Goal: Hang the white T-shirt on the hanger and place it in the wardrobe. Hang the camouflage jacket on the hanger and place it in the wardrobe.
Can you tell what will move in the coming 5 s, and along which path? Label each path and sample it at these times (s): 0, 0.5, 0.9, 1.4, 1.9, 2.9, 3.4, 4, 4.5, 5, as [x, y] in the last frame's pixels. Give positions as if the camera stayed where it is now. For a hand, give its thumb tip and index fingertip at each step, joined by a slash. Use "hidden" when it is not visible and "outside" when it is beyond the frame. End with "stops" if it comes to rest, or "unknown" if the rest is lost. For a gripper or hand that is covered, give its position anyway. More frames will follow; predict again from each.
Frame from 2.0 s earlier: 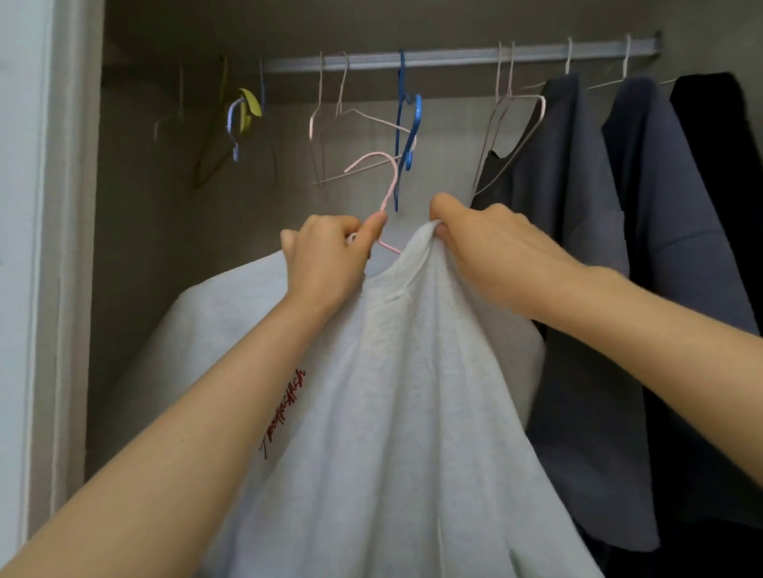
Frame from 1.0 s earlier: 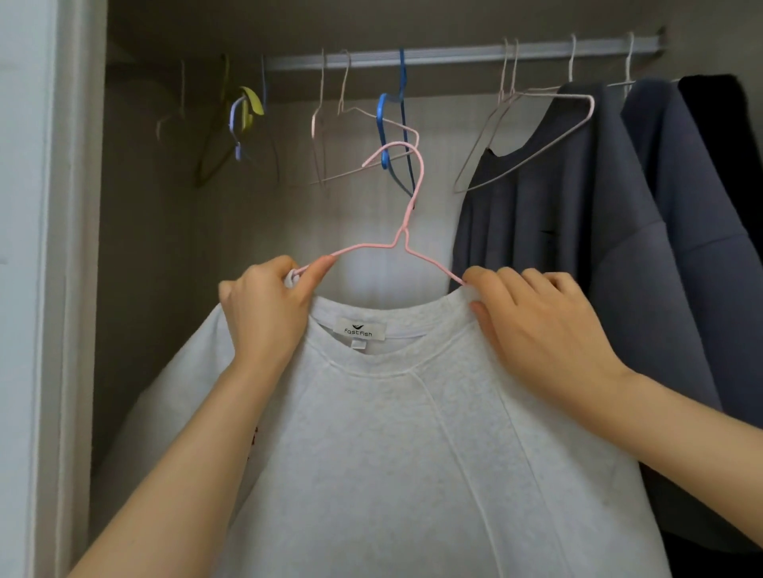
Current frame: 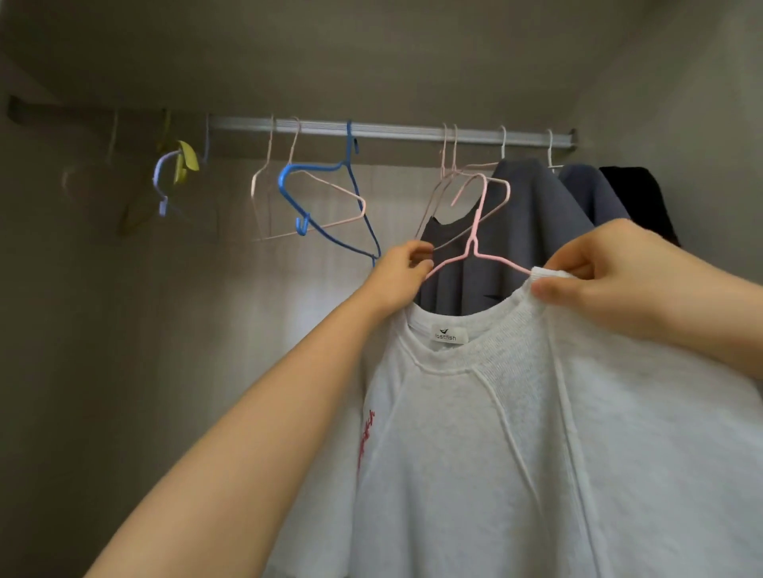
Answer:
white T-shirt: [489, 459] [522, 426] [523, 405] [486, 352] [464, 350] [434, 347] [430, 380] [455, 368] [455, 368] hidden
pink hanger: [472, 256] [486, 250] [501, 229] [462, 176] [425, 151] [415, 182] [419, 175] [419, 175] hidden hidden
pale pink wire hanger: [459, 205] [459, 205] [442, 208] [384, 194] [407, 206] [407, 206] [407, 206] [407, 206] hidden hidden
left hand: [428, 262]/[432, 251] [480, 240]/[479, 206] [494, 215]/[464, 244] [391, 205]/[399, 235] [397, 257]/[376, 231] [409, 327]/[423, 264] [424, 349]/[425, 309] [358, 528]/[343, 464] unknown
right hand: [528, 276]/[541, 301] [539, 264]/[574, 289] [560, 246]/[601, 270] [498, 179]/[524, 182] [432, 152]/[444, 147] [422, 185]/[436, 181] [431, 280]/[434, 225] [431, 467]/[404, 384] unknown

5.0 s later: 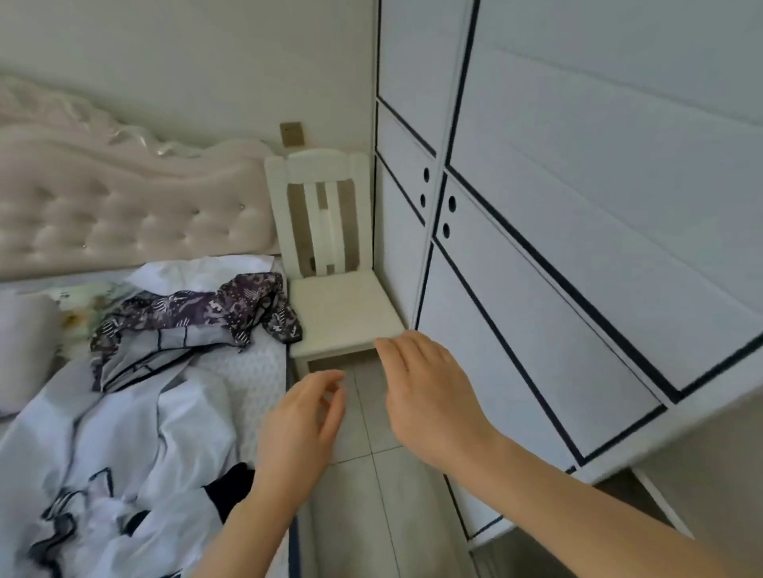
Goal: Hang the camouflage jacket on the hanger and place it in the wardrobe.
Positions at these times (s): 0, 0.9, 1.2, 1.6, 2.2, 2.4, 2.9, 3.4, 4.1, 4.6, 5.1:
camouflage jacket: [197, 319] [197, 319] [197, 319] [197, 319] [197, 319] [197, 319] [185, 316] [185, 302] [194, 229] [246, 181] [330, 203]
left hand: [342, 392]/[346, 378] [248, 346]/[247, 347] [227, 338]/[224, 339] [168, 341]/[157, 336] [148, 362]/[144, 342] [160, 358]/[155, 338] [173, 329]/[170, 333] [161, 332]/[160, 327] [124, 204]/[138, 193] [193, 122]/[201, 98] [294, 145]/[308, 134]
right hand: [402, 395]/[386, 348] [308, 303]/[296, 301] [283, 290]/[275, 290] [235, 297]/[227, 297] [200, 338]/[188, 324] [200, 349]/[191, 328] [201, 343]/[199, 325] [231, 296]/[213, 290] [228, 183]/[210, 174] [267, 112]/[260, 106] [351, 140]/[347, 141]

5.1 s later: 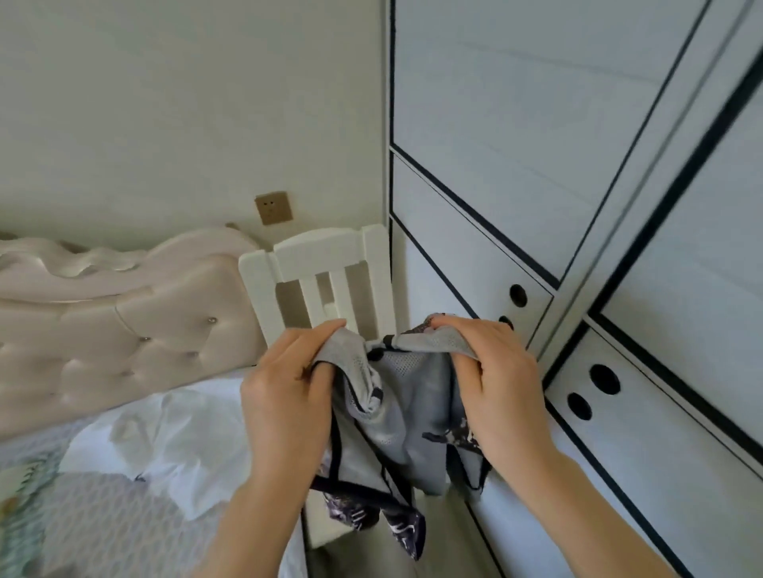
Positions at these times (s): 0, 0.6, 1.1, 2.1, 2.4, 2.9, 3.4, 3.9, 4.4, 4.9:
camouflage jacket: [393, 423] outside outside hidden hidden hidden hidden hidden hidden hidden
left hand: [318, 357]/[346, 323] [605, 496]/[641, 490] outside unknown
right hand: [453, 340]/[433, 323] outside/[731, 552] outside unknown

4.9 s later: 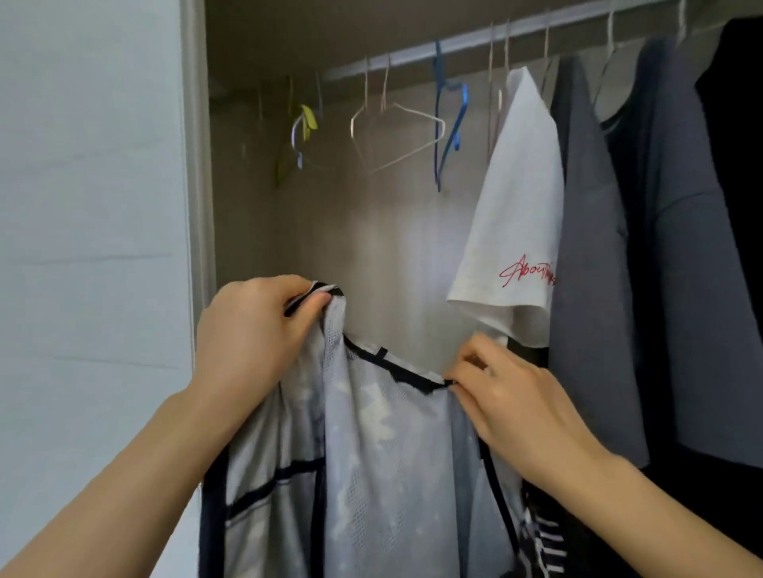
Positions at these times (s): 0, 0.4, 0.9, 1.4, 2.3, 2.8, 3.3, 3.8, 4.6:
blue hanger: [448, 125] [448, 125] [428, 135] [420, 133] [458, 107] [451, 100] [439, 179] [465, 280] outside
camouflage jacket: [364, 459] [309, 367] [297, 329] [295, 324] [297, 314] [298, 325] [299, 390] outside hidden
left hand: [329, 283]/[315, 306] [323, 221]/[302, 233] [312, 235]/[284, 241] [316, 219]/[292, 217] [315, 220]/[299, 215] [321, 226]/[304, 225] [315, 257]/[297, 264] [276, 329]/[259, 369] outside
right hand: [464, 396]/[464, 391] [366, 229]/[376, 232] [406, 106]/[422, 69] [454, 134]/[456, 130] [468, 112]/[473, 104] [450, 123]/[470, 119] [432, 243]/[433, 238] [458, 363]/[456, 382] outside

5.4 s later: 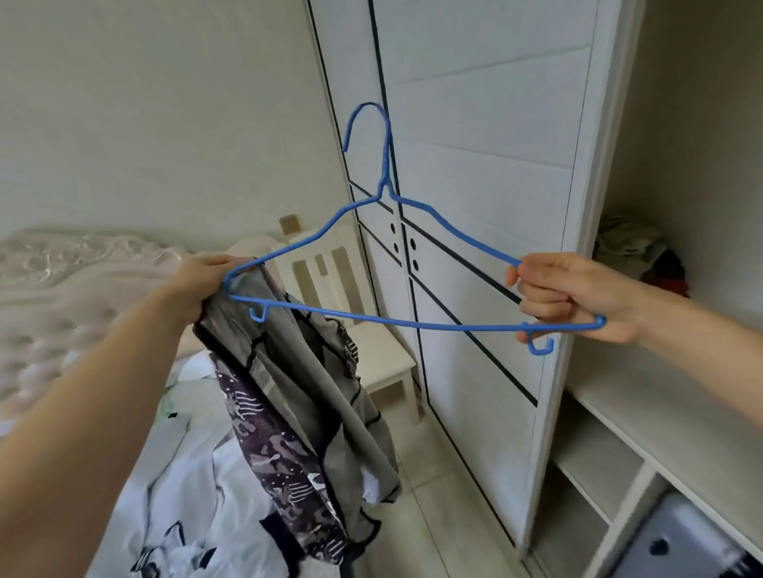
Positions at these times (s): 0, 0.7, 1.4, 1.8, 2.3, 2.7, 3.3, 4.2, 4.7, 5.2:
blue hanger: [393, 256] [422, 324] [355, 406] [319, 437] [286, 405] [300, 405] [210, 453] [257, 419] [263, 419] [321, 411]
camouflage jacket: [298, 411] [327, 454] [360, 514] [310, 574] outside outside outside [284, 549] [312, 534] [384, 553]
left hand: [250, 267]/[251, 271] [291, 303]/[288, 313] [305, 319]/[327, 322] [269, 366]/[252, 402] [256, 353]/[230, 398] [267, 347]/[226, 407] [162, 417]/[117, 475] [246, 379]/[205, 421] [244, 374]/[202, 419] [292, 408]/[274, 376]
right hand: [515, 276]/[503, 288] [531, 328]/[543, 333] [464, 429]/[488, 452] [446, 427]/[461, 444] [398, 491]/[399, 494] [369, 536]/[375, 478] [400, 419]/[414, 407] [413, 395]/[416, 403] [391, 405]/[400, 399] [367, 378]/[372, 398]

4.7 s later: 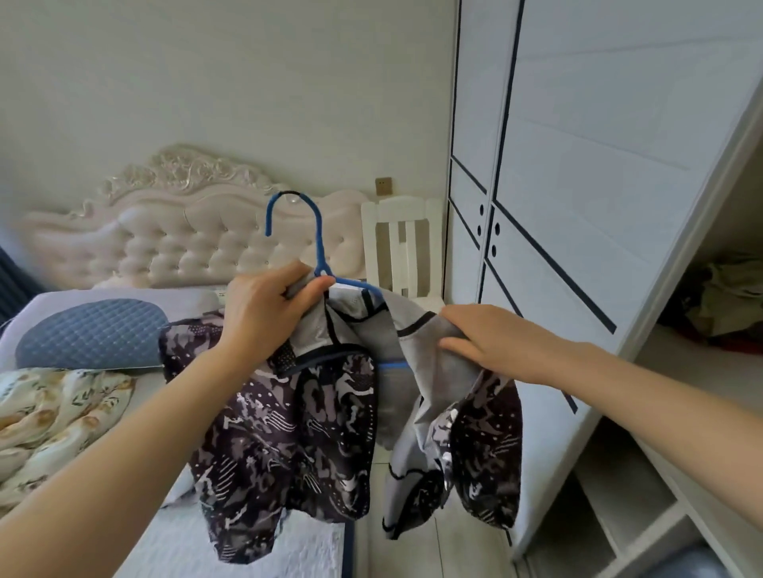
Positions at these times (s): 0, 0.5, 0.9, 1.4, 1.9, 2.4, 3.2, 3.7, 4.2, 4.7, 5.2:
blue hanger: [331, 316] [376, 326] [405, 324] [458, 322] [428, 321] [427, 338] [394, 319] [399, 311] [402, 324] [446, 336] [479, 319]
camouflage jacket: [346, 411] [396, 447] [433, 440] [466, 427] [471, 426] [430, 429] [389, 404] [389, 403] [398, 421] [457, 442] [470, 422]
left hand: [327, 275]/[290, 300] [355, 315]/[347, 288] [301, 324]/[312, 302] [348, 346]/[336, 347] [401, 330]/[388, 294] [367, 291]/[365, 312] [317, 274]/[311, 254] [317, 281]/[333, 271] [336, 285]/[350, 288] [371, 340]/[349, 347] [439, 283]/[439, 283]
right hand: [434, 343]/[443, 342] [420, 311]/[420, 332] [458, 311]/[444, 326] [511, 306]/[524, 334] [472, 306]/[492, 334] [497, 296]/[491, 306] [535, 303]/[531, 305] [490, 315]/[489, 308] [503, 324]/[483, 287] [558, 348]/[527, 310] [591, 329]/[578, 296]

